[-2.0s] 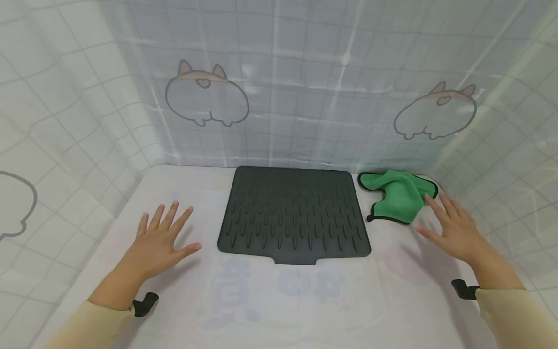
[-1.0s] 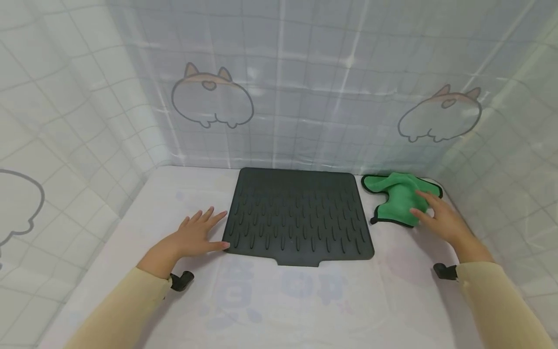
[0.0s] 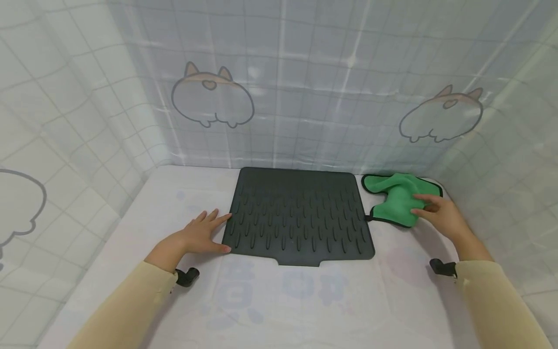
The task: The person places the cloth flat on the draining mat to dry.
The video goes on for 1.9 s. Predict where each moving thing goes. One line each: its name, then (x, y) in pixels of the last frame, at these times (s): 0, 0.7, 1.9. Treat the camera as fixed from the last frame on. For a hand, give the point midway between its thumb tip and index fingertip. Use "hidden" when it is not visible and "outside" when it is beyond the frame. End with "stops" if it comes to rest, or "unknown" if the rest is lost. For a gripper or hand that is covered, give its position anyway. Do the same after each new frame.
green cloth with black trim: (400, 198) (397, 199) (381, 183)
right hand: (409, 205) (410, 189) (401, 159)

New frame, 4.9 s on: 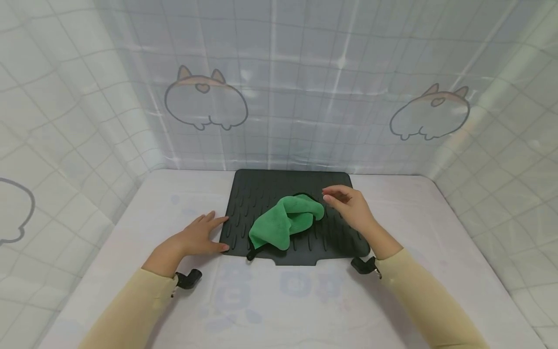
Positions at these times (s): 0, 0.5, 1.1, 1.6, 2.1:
left hand: (219, 234) (232, 224) (246, 229) stops
right hand: (317, 196) (322, 200) (320, 207) (313, 210) (315, 194)

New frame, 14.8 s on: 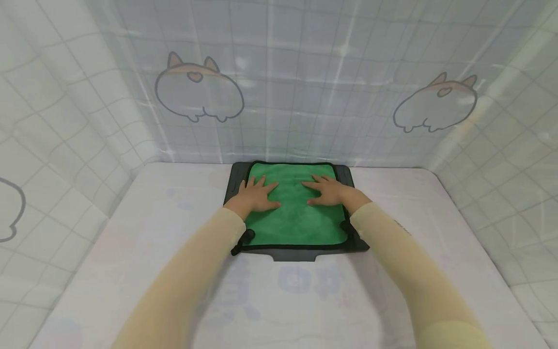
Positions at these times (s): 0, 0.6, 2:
left hand: (271, 193) (264, 181) (263, 215)
right hand: (298, 194) (306, 177) (304, 208)

